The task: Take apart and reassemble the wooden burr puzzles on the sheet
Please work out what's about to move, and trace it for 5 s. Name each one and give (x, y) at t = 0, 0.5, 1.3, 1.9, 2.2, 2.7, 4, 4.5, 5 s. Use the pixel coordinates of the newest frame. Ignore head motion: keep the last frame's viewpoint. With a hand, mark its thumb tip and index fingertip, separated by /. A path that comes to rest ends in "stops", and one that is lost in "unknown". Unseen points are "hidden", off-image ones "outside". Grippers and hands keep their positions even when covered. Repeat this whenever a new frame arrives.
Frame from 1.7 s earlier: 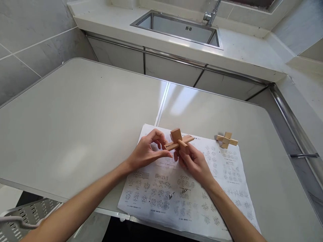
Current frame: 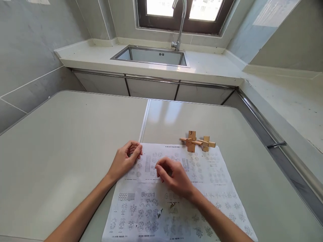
left hand: (144, 146)/(141, 151) (141, 128)/(137, 133) (144, 133)/(142, 136) (144, 135)/(142, 138) stops

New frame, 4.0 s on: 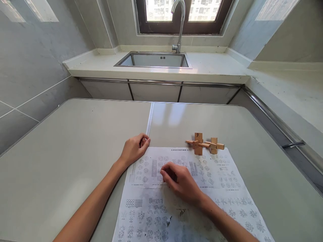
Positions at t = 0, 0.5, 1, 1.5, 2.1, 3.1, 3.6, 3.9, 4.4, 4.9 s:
right hand: (162, 172)/(163, 178) (162, 172)/(163, 178) (162, 172)/(163, 178) (162, 172)/(163, 177) (163, 172)/(163, 177) (163, 172)/(163, 178) (163, 172)/(163, 177) (163, 172)/(163, 177) (181, 168)/(179, 160) (204, 153)/(207, 133)

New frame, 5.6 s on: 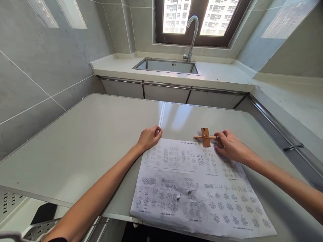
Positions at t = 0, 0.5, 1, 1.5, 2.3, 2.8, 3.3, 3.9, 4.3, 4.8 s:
light notched wooden puzzle piece: hidden hidden hidden (192, 153) (180, 136) (187, 146) (181, 134) (175, 135) (174, 138) (168, 140)
left hand: (161, 132)/(160, 134) (162, 134)/(162, 135) (167, 137)/(168, 123) (190, 171)/(194, 135) (182, 133)/(185, 136) (189, 152)/(195, 144) (184, 134)/(186, 144) (179, 133)/(182, 139) (179, 136)/(180, 142) (171, 130)/(173, 138)
right hand: (217, 145)/(214, 138) (227, 132)/(225, 126) (207, 145)/(198, 143) (193, 160)/(189, 155) (194, 135)/(192, 141) (194, 157)/(194, 166) (179, 144)/(182, 150) (179, 146)/(178, 138) (175, 152)/(177, 145) (174, 162)/(182, 150)

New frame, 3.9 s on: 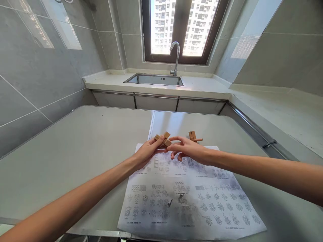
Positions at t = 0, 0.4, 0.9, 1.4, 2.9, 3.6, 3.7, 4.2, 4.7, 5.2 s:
light notched wooden puzzle piece: (163, 140) (162, 143) (158, 145) (158, 152) (163, 141) (161, 142) (162, 142) (163, 155) (164, 158) (166, 160)
light notched wooden puzzle piece: hidden hidden (173, 156) (171, 166) stops
light notched wooden puzzle piece: hidden hidden hidden hidden (169, 151) (168, 152) (167, 152) (165, 152) (170, 160) (172, 161)
left hand: (165, 136)/(170, 143) (166, 139)/(169, 146) (158, 134)/(161, 143) (162, 139)/(164, 149) (170, 144)/(169, 145) (170, 144)/(168, 144) (169, 144)/(167, 145) (168, 142)/(168, 152) (162, 146)/(163, 146) (173, 159)/(172, 156)
right hand: (166, 149)/(167, 142) (162, 154)/(166, 149) (164, 167)/(172, 155) (162, 152)/(166, 156) (169, 155)/(175, 156) (166, 157)/(173, 158) (167, 156)/(173, 157) (171, 156)/(172, 157) (172, 155)/(178, 159) (173, 158)/(180, 163)

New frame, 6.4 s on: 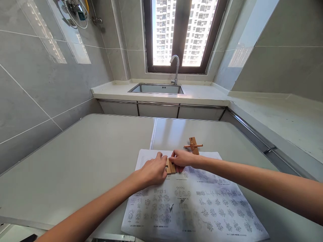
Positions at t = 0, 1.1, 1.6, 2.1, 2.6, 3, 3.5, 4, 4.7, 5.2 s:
light notched wooden puzzle piece: (168, 167) (138, 155) (136, 155) (140, 152) stops
light notched wooden puzzle piece: (173, 167) (145, 154) (144, 153) (148, 150) stops
light notched wooden puzzle piece: (170, 167) (141, 154) (140, 154) (144, 151) stops
left hand: (163, 171)/(166, 165) (149, 159)/(144, 150) (146, 158)/(143, 148) (150, 156)/(147, 144) (140, 137)/(138, 139) (140, 137)/(139, 140) (141, 139)/(140, 142) (141, 141)/(141, 144) stops
right hand: (169, 161)/(171, 164) (173, 170)/(170, 169) (173, 168)/(170, 169) (173, 167)/(169, 168) (173, 166)/(169, 168) (172, 166)/(169, 167) (172, 163)/(170, 166) (181, 150)/(179, 154) (195, 141)/(189, 145) (196, 141)/(190, 144)

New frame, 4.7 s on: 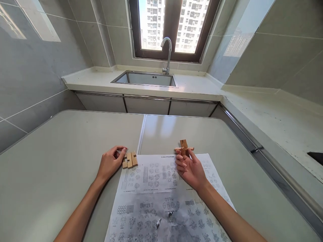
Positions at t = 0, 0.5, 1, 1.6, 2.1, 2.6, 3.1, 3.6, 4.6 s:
right hand: (187, 148)/(180, 152) (187, 148)/(181, 151) (187, 149)/(181, 150) (176, 157)/(176, 156) (177, 157)/(176, 157) (177, 157)/(177, 156) (177, 157)/(177, 156) (179, 156)/(178, 155) (184, 151)/(181, 151)

